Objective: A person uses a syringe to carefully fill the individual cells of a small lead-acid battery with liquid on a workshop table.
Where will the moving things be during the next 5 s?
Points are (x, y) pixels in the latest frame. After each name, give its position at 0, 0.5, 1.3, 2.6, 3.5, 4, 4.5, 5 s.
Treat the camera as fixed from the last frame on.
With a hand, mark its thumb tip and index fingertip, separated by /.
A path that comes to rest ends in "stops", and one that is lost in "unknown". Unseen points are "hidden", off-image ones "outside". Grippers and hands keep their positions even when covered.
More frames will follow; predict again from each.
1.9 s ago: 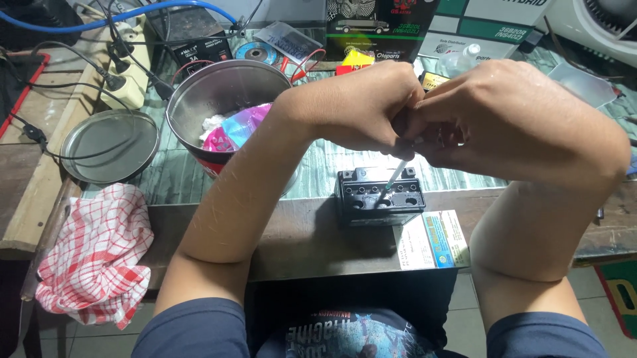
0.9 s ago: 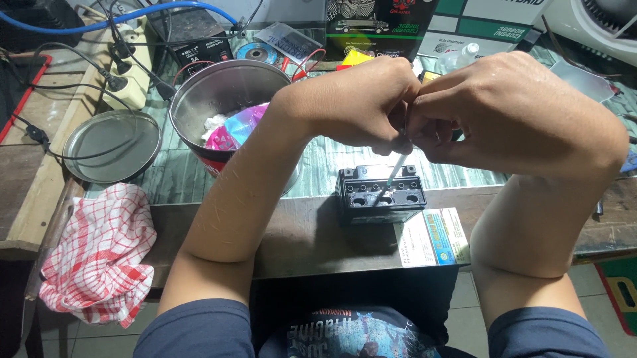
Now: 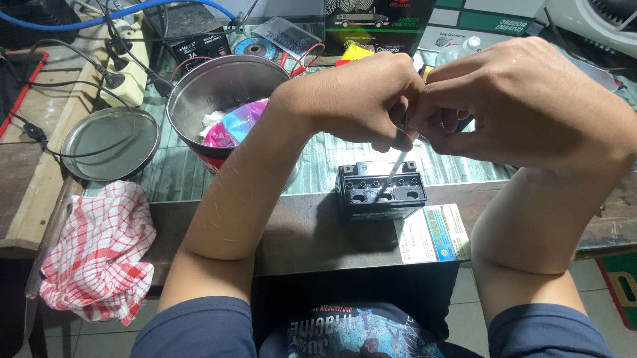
small clear syringe with needle: (402, 157) (403, 156) (405, 153) (404, 151) (415, 138) (398, 84) (403, 34) (400, 4)
left hand: (407, 148)/(418, 138) (405, 146)/(404, 141) (411, 149)/(407, 141) (411, 148)/(402, 141) (410, 152)/(424, 141) (414, 107)/(403, 109) (425, 60)/(409, 48) (464, 27)/outside
right hand: (427, 122)/(420, 134) (431, 119)/(426, 119) (431, 111)/(436, 111) (433, 90)/(437, 88) (419, 131)/(461, 99) (434, 105)/(452, 76) (380, 99)/(390, 89) (366, 54)/(363, 45)

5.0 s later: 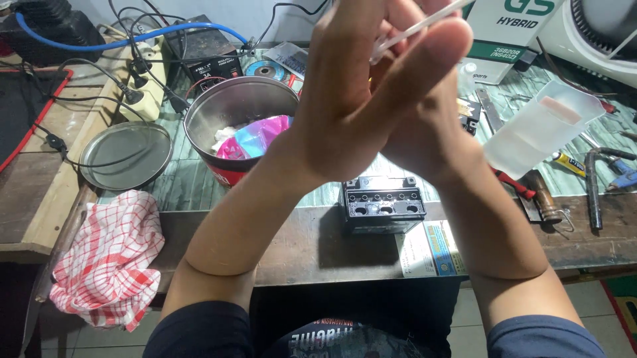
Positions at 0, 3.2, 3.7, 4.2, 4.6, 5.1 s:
small clear syringe with needle: (396, 40) hidden (236, 81) (238, 83) (237, 86) hidden
right hand: (369, 77)/(366, 69) (495, 38)/(503, 51) (486, 44)/(498, 58) (480, 47)/(494, 63) (478, 44)/(496, 66) (479, 49)/(499, 69)

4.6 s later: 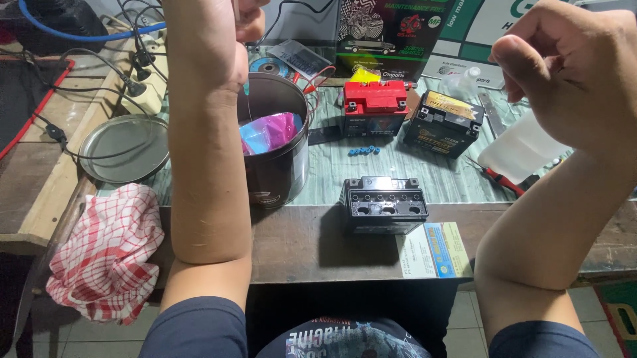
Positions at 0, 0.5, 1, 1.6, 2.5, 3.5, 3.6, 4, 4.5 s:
small clear syringe with needle: (246, 78) hidden hidden (246, 86) hidden (433, 155) (431, 154) (424, 163) (430, 166)
right hand: (490, 44)/(506, 67) (491, 49)/(508, 70) (487, 53)/(508, 71) (491, 55)/(508, 76) (467, 72)/(489, 68) (445, 144)/(458, 137) (441, 145)/(456, 135) (436, 150)/(448, 143) (445, 162)/(457, 146)

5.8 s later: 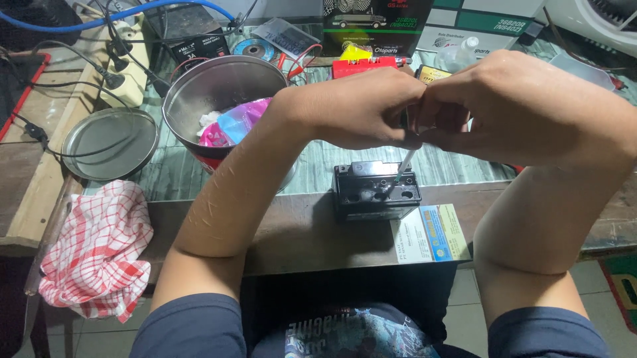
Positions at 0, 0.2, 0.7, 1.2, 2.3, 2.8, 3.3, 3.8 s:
left hand: (417, 144)/(420, 131) (417, 147)/(410, 138) (417, 143)/(424, 134) (417, 141)/(416, 138) (415, 148)/(414, 144) (415, 151)/(413, 147) (414, 150)/(411, 145) (415, 155)/(410, 140)
right hand: (435, 136)/(435, 130) (444, 137)/(451, 132) (436, 141)/(461, 121) (439, 134)/(459, 121) (442, 127)/(450, 116) (440, 114)/(451, 103) (439, 99)/(455, 98) (430, 113)/(442, 95)

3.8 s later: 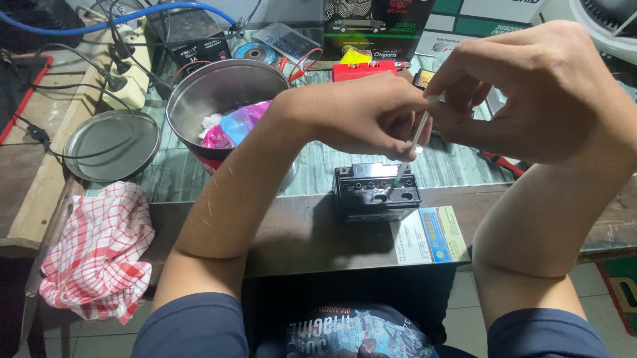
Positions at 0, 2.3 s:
right hand: (430, 115)/(442, 98) (464, 110)/(470, 64)

